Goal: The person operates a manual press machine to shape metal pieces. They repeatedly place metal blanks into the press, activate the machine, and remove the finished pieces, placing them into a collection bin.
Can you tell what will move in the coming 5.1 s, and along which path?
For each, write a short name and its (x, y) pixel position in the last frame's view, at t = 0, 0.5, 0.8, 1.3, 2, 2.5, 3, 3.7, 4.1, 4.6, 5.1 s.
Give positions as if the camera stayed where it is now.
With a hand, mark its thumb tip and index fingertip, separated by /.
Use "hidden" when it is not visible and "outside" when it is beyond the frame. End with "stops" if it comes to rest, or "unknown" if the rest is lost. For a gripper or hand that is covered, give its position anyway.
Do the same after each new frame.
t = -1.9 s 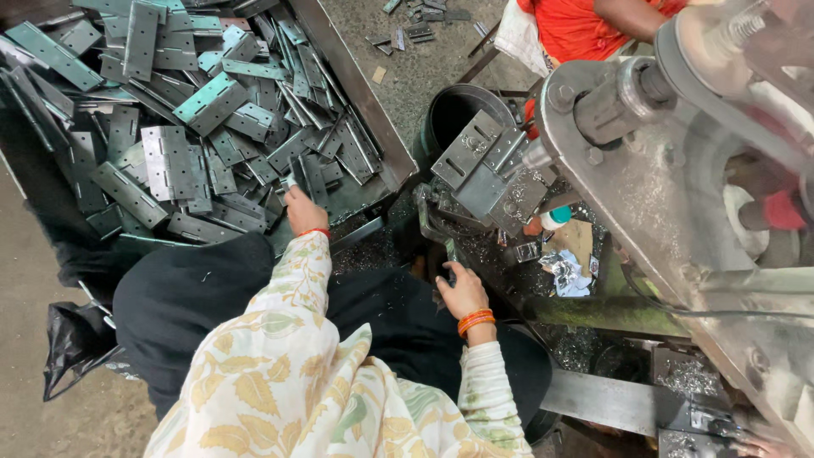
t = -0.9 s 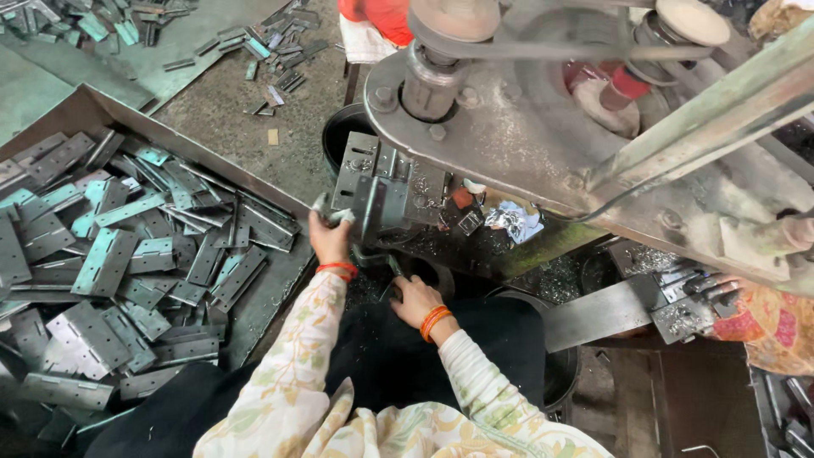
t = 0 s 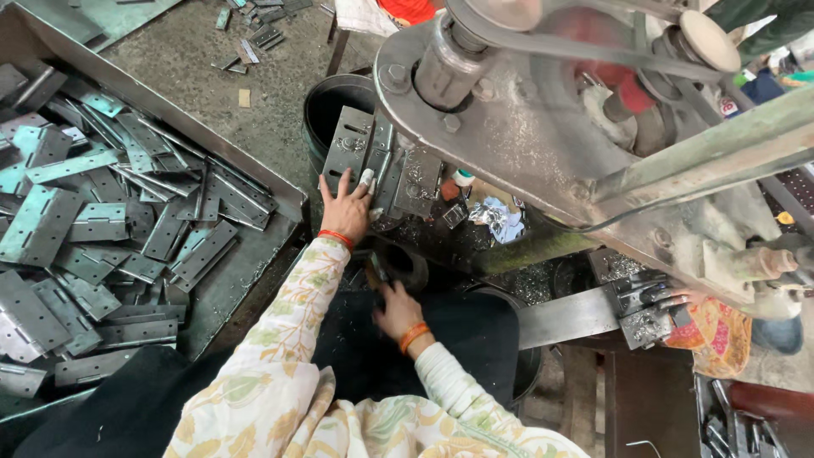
metal lever with black grip: (378, 270) (371, 256) (370, 269) (365, 257) (372, 252) (369, 267) (376, 246) (378, 250) (378, 250) (374, 265) (371, 254)
steel butt hinge: (385, 169) (379, 156) (381, 151) (377, 148) (383, 138) (385, 140) (374, 186) (388, 217) (377, 187) (381, 173) (379, 164)
left hand: (367, 208)/(368, 191) (368, 197)/(363, 181) (373, 190)/(367, 171) (369, 180)/(368, 172) (375, 169)/(372, 155) (374, 168)/(371, 154) (358, 230)/(358, 209) (360, 211)/(360, 201) (370, 221)/(364, 191) (371, 206)/(367, 187) (367, 196)/(364, 182)
right hand: (374, 307)/(378, 286) (375, 287)/(380, 266) (370, 306)/(371, 291) (370, 299)/(372, 274) (375, 287)/(377, 267) (368, 304)/(368, 288) (373, 281)/(377, 264) (405, 226)/(415, 209) (382, 220)/(380, 200) (373, 304)/(376, 282) (375, 291)/(379, 268)

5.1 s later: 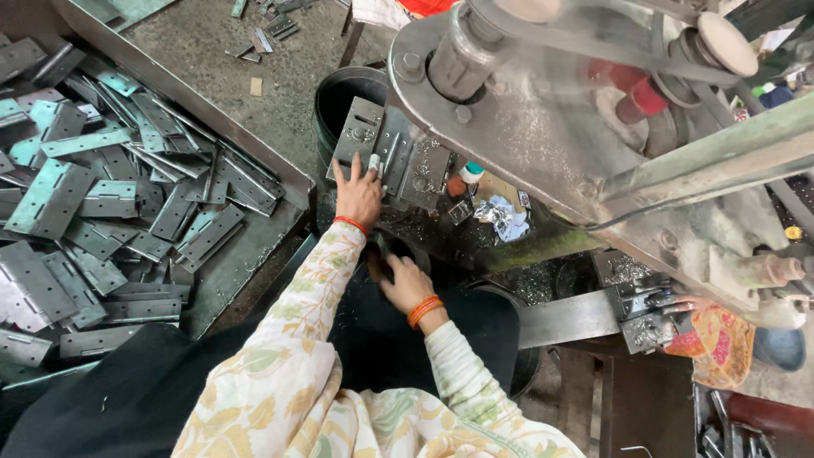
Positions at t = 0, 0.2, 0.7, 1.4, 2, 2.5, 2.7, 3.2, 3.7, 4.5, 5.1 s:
metal lever with black grip: (382, 248) (378, 265) (379, 248) (377, 253) (380, 258) (376, 248) stops
steel butt hinge: (393, 159) (393, 155) (396, 142) (394, 141) hidden hidden hidden hidden hidden hidden hidden
steel butt hinge: (210, 239) (210, 239) (210, 239) (210, 239) (210, 239) (210, 239) (210, 239) (211, 229) (297, 185) (394, 160) (387, 154)
left hand: (380, 190)/(377, 176) (382, 184)/(380, 166) (386, 172)/(385, 159) (384, 170)/(381, 156) (360, 182)/(356, 160) (237, 237)/(214, 211) (242, 241)/(221, 215) (242, 243)/(232, 220) (298, 187)/(283, 170) (381, 209)/(390, 172) (374, 192)/(372, 183)
right hand: (384, 286)/(388, 263) (374, 303)/(378, 282) (380, 286)/(384, 263) (380, 290)/(381, 268) (378, 293)/(383, 269) (380, 279)/(382, 262) (380, 280)/(382, 263) (380, 282)/(382, 264) (381, 281)/(385, 261) (380, 279)/(385, 257) (380, 287)/(382, 263)

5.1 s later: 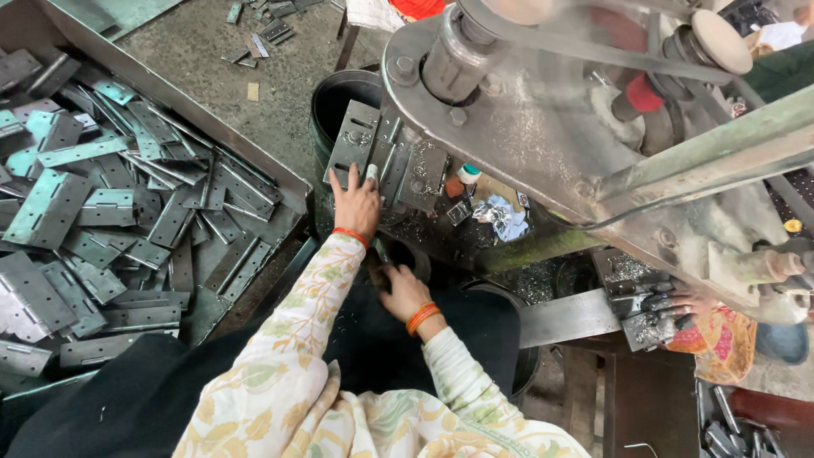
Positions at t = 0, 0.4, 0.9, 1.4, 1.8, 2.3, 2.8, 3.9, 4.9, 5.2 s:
metal lever with black grip: (380, 252) (379, 270) (377, 262) (377, 252) (382, 258) (378, 248) (379, 254) (380, 250) (379, 267) (376, 255)
steel butt hinge: (388, 162) (390, 161) (390, 142) (389, 145) (396, 129) (386, 165) (385, 211) (386, 176) (384, 158) (384, 153)
left hand: (375, 199)/(372, 189) (377, 191)/(375, 176) (387, 173)/(386, 165) (381, 178)/(379, 167) (389, 157)/(386, 145) (378, 205)/(369, 192) (369, 223)/(369, 212) (375, 209)/(373, 196) (379, 189)/(375, 175) (382, 183)/(380, 172)
right hand: (381, 293)/(384, 269) (372, 309)/(373, 296) (373, 298)/(379, 280) (379, 291)/(380, 268) (376, 301)/(377, 287) (377, 287)/(380, 266) (378, 274)/(387, 252) (385, 277)/(389, 250) (373, 313)/(375, 293) (381, 294)/(385, 271)

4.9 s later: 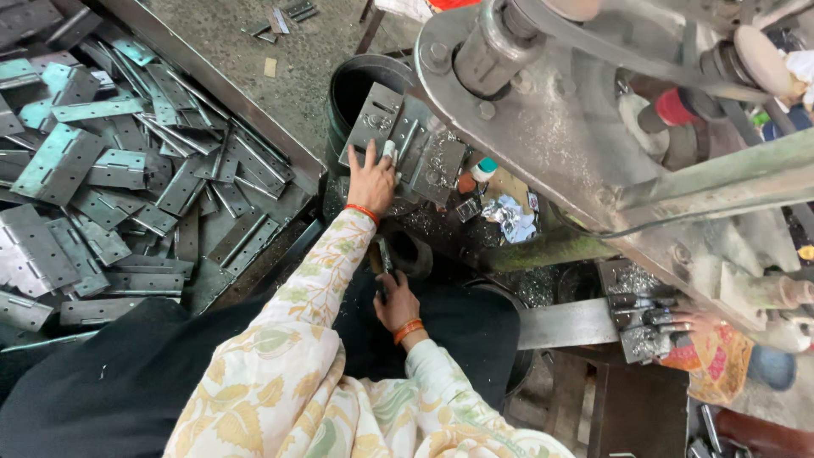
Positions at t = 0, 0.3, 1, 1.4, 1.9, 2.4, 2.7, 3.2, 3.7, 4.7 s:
metal lever with black grip: (384, 256) (383, 243) (383, 243) (383, 256) (380, 238) (382, 238) (380, 238) (385, 238) (385, 254) (375, 255)
steel butt hinge: (244, 240) (244, 240) (244, 240) (244, 240) (244, 240) (244, 205) (348, 153) (392, 168) (401, 161) (397, 149)
left hand: (391, 177)/(388, 162) (394, 171)/(392, 159) (394, 166)/(390, 155) (400, 162)/(397, 147) (245, 237)/(228, 217) (246, 212)/(239, 185) (340, 172)/(335, 147) (387, 207)/(383, 181) (386, 200)/(384, 175) (383, 175)/(383, 159)
right hand: (374, 301)/(378, 281) (384, 283)/(390, 260) (386, 277)/(389, 256) (377, 296)/(379, 281) (380, 268)/(384, 251) (380, 271)/(384, 252) (377, 272)/(381, 252) (379, 273)/(383, 251) (376, 298)/(383, 271) (371, 295)/(374, 274)

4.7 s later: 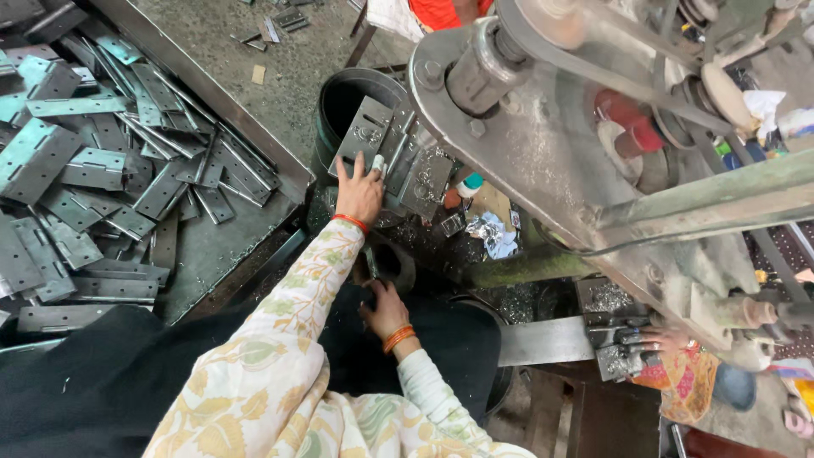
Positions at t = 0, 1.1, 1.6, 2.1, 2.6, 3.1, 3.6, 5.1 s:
metal lever with black grip: (371, 262) (369, 266) (372, 251) (381, 249) (386, 247) (386, 247) (381, 252) (366, 262)
steel butt hinge: (396, 158) (403, 137) (395, 143) (394, 191) (406, 201) (398, 184) (398, 170) (396, 139)
left hand: (381, 182)/(381, 167) (391, 164)/(387, 156) (384, 181)/(377, 175) (368, 224)/(373, 206) (371, 192)/(373, 183) (385, 225)/(379, 197) (377, 196)/(380, 181) (385, 170)/(382, 163)
right hand: (366, 301)/(369, 280) (361, 306)/(364, 288) (367, 291)/(372, 267) (374, 284)/(380, 262) (421, 212)/(424, 209) (406, 231)/(410, 190) (377, 291)/(389, 260) (359, 304)/(365, 280)

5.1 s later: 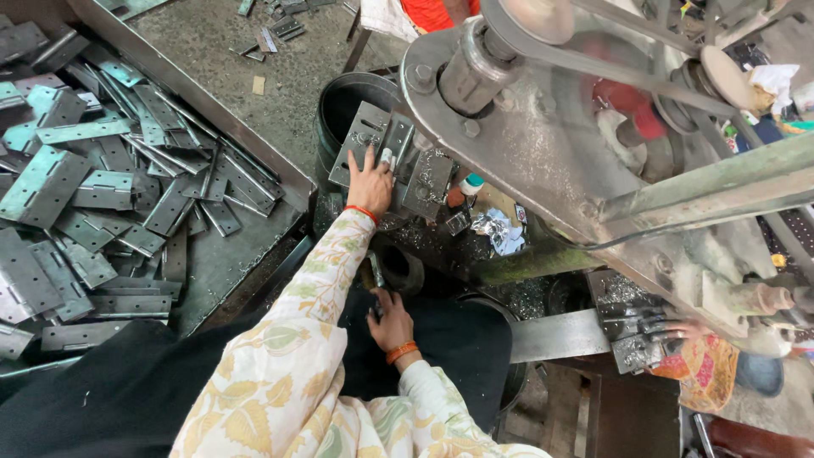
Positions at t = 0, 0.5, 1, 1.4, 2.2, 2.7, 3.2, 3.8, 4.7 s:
metal lever with black grip: (375, 270) (383, 256) (379, 269) (380, 252) (375, 248) (378, 251) (385, 248) (387, 243) (379, 249)
steel butt hinge: (169, 207) (169, 207) (169, 207) (169, 207) (210, 218) (223, 234) (230, 186) (399, 176) (392, 162)
left hand: (391, 179)/(388, 171) (395, 174)/(390, 164) (386, 186)/(383, 167) (225, 220)/(204, 196) (221, 242)/(208, 225) (228, 249)/(211, 232) (224, 203)/(203, 190) (378, 218)/(373, 197) (373, 197)/(374, 185)
right hand: (369, 311)/(375, 288) (381, 294)/(388, 269) (375, 308)/(382, 284) (383, 281)/(389, 260) (380, 281)/(385, 261) (382, 282)/(386, 263) (384, 282)/(389, 262) (381, 282)/(390, 259) (378, 289)/(385, 267)

